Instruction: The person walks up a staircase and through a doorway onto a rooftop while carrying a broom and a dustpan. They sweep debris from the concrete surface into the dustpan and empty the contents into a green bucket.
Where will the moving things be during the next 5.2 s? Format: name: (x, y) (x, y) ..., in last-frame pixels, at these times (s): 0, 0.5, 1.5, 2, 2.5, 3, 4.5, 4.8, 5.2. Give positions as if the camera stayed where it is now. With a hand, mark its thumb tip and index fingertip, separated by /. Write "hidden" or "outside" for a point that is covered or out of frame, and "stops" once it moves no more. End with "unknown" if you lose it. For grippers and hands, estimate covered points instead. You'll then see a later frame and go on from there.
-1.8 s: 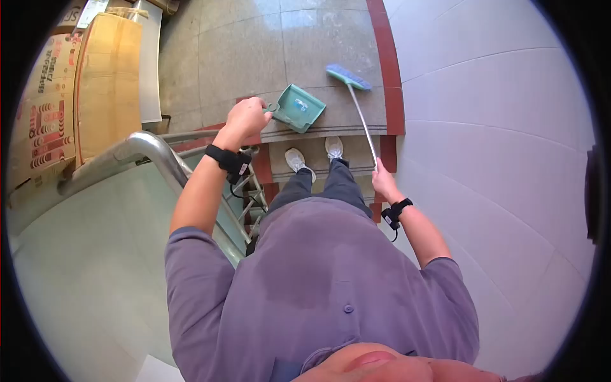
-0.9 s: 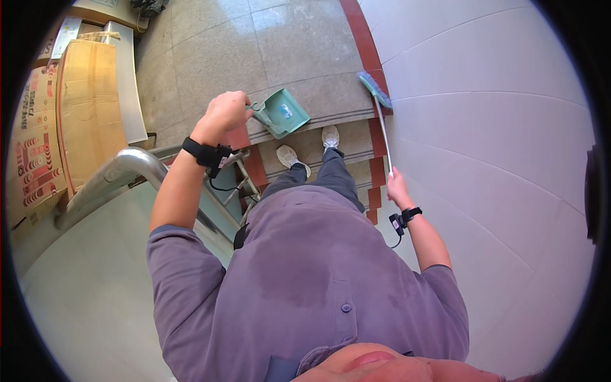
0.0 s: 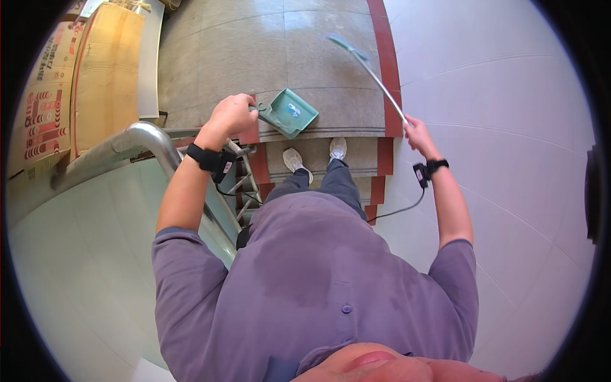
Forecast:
green long-handled dustpan: (291, 113) (289, 104) (304, 84) (314, 73) (323, 26) outside outside outside outside
broom with blue bristles: (364, 65) (343, 83) (363, 45) (330, 63) (384, 9) (347, 4) outside outside outside
left hand: (255, 112)/(251, 105) (255, 114)/(252, 109) (263, 95)/(256, 93) (261, 71)/(253, 70) (284, 10)/(279, 9) outside outside outside outside
right hand: (405, 123)/(403, 116) (377, 143)/(376, 130) (388, 87)/(386, 84) (410, 111)/(402, 104) (407, 44)/(406, 43) (379, 34)/(379, 37) (380, 8)/(377, 12) outside outside

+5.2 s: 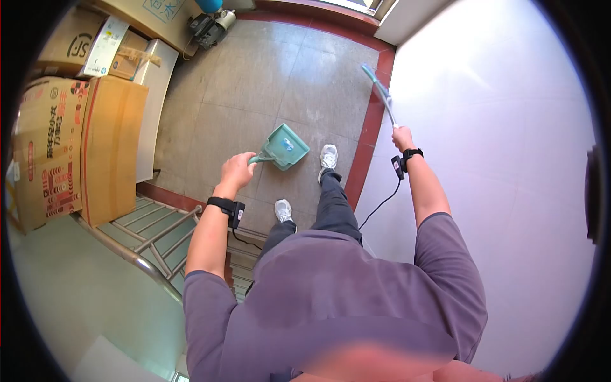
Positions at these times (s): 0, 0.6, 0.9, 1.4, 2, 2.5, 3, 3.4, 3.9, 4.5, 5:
green long-handled dustpan: (285, 147) (320, 85) (318, 86) (307, 92) (291, 96) (280, 80) (274, 64) (262, 70) (242, 72) (234, 81) (219, 120)
broom with blue bristles: (383, 96) (385, 56) (362, 79) (337, 83) (314, 103) (354, 28) (331, 33) (292, 74) (284, 9) (263, 79) (243, 50)
left hand: (254, 164)/(253, 155) (287, 107)/(284, 101) (288, 100)/(284, 94) (277, 108)/(274, 103) (274, 110)/(271, 105) (242, 101)/(239, 97) (238, 88)/(234, 85) (238, 94)/(234, 92) (215, 109)/(212, 107) (215, 109)/(211, 108) (202, 169)/(197, 166)
right hand: (393, 126)/(392, 135) (400, 85)/(400, 87) (381, 127)/(379, 127) (391, 124)/(388, 121) (358, 146)/(355, 143) (389, 64)/(387, 65) (357, 63)/(358, 64) (358, 85)/(353, 87) (312, 20)/(314, 23) (326, 82)/(326, 83) (286, 54)/(286, 54)

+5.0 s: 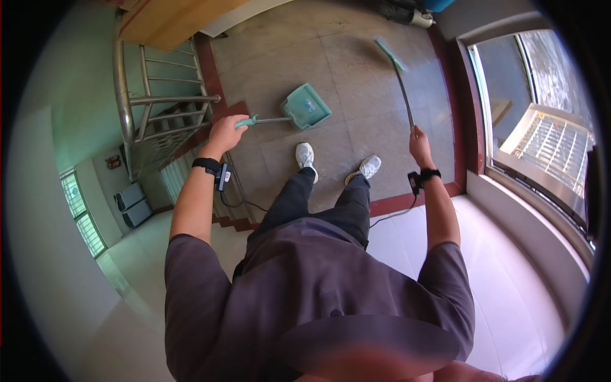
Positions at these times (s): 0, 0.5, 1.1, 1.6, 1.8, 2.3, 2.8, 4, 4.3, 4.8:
green long-handled dustpan: (305, 107) (254, 113) (231, 108) (222, 110) (219, 116) (211, 141) (204, 155) (208, 184) (222, 172) (394, 106)
broom with blue bristles: (398, 75) (319, 105) (328, 19) (290, 46) (273, 90) (227, 66) (225, 87) (228, 154) (248, 158) (461, 127)
left hand: (245, 127)/(246, 117) (219, 133)/(220, 125) (197, 152)/(196, 145) (199, 150)/(197, 144) (203, 151)/(201, 145) (202, 185)/(198, 181) (202, 192)/(198, 188) (205, 212)/(202, 209) (210, 206)/(209, 200) (307, 152)/(307, 131)
right hand: (412, 129)/(413, 125) (346, 173)/(348, 164) (361, 48)/(361, 54) (336, 96)/(336, 85) (333, 135)/(333, 124) (275, 72)/(276, 68) (277, 101)/(273, 94) (275, 157)/(269, 148) (321, 160)/(319, 156) (464, 215)/(462, 205)

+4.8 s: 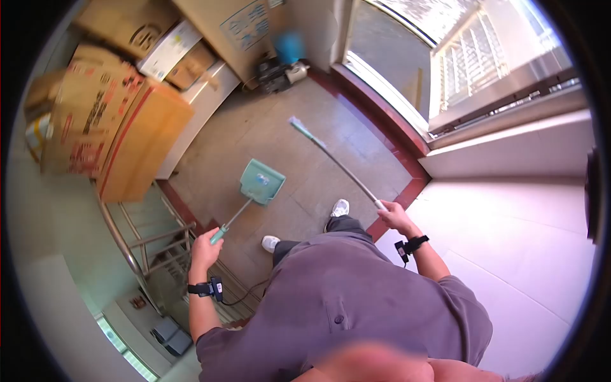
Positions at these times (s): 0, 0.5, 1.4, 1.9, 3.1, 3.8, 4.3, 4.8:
green long-handled dustpan: (261, 182) (400, 58) outside outside outside outside outside outside
broom with blue bristles: (327, 153) (424, 63) (437, 6) outside outside outside outside outside
left hand: (221, 241)/(217, 229) (327, 76)/(326, 69) outside outside outside outside outside outside
right hand: (378, 212)/(375, 205) (453, 145)/(452, 139) (452, 33)/(449, 33) (439, 9)/(437, 10) outside outside outside outside

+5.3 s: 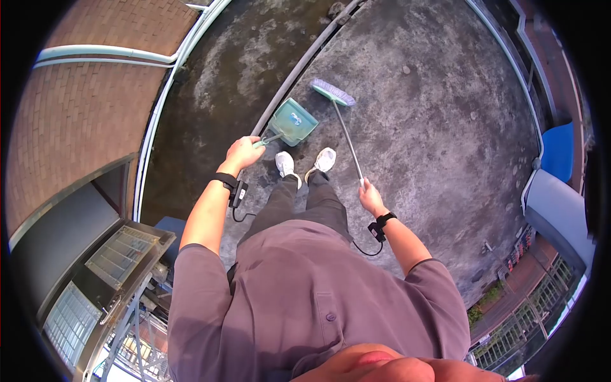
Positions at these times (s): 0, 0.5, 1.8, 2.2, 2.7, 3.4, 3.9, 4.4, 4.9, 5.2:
green long-handled dustpan: (292, 122) (280, 124) (375, 30) (367, 21) (370, 3) outside outside outside outside outside
broom with blue bristles: (340, 116) (345, 99) (411, 26) (406, 15) (402, 17) outside outside outside outside outside
left hand: (260, 148)/(256, 138) (258, 142)/(258, 143) (354, 31)/(346, 35) (351, 30)/(346, 34) (372, 14)/(372, 15) outside outside outside outside outside
right hand: (360, 190)/(366, 179) (397, 171)/(395, 164) (460, 79)/(457, 74) (430, 57)/(432, 56) (468, 63)/(462, 62) (463, 0)/(463, 4) (493, 32)/(488, 31) (462, 6)/(461, 6) (494, 17)/(489, 18) outside

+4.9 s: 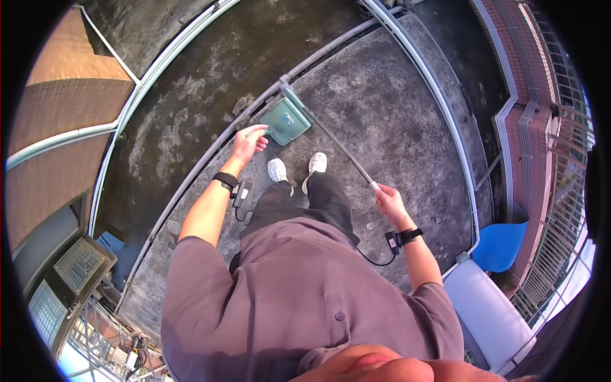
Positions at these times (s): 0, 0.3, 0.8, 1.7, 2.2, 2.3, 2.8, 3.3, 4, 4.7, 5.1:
green long-handled dustpan: (284, 121) (320, 89) (361, 54) (361, 55) (356, 56) (357, 57) (355, 56) (357, 63) (365, 62) (394, 67) (369, 69)
broom with blue bristles: (316, 121) (402, 64) (401, 55) (404, 62) (389, 65) (412, 59) (388, 71) (408, 69) (381, 83) (444, 85) (408, 75)
left hand: (261, 131)/(267, 128) (298, 98)/(302, 97) (336, 58)/(336, 61) (335, 54)/(335, 57) (335, 56)/(335, 57) (334, 56)/(335, 58) (336, 57)/(335, 58) (337, 56)/(338, 57) (338, 53)/(338, 55) (367, 62)/(366, 63) (334, 61)/(334, 63)
right hand: (377, 189)/(373, 184) (419, 113)/(415, 113) (411, 103)/(412, 102) (411, 107)/(412, 107) (444, 134)/(439, 133) (445, 114)/(441, 115) (403, 124)/(403, 124) (440, 125)/(435, 124) (405, 146)/(405, 142) (446, 117)/(445, 119) (413, 128)/(415, 125)

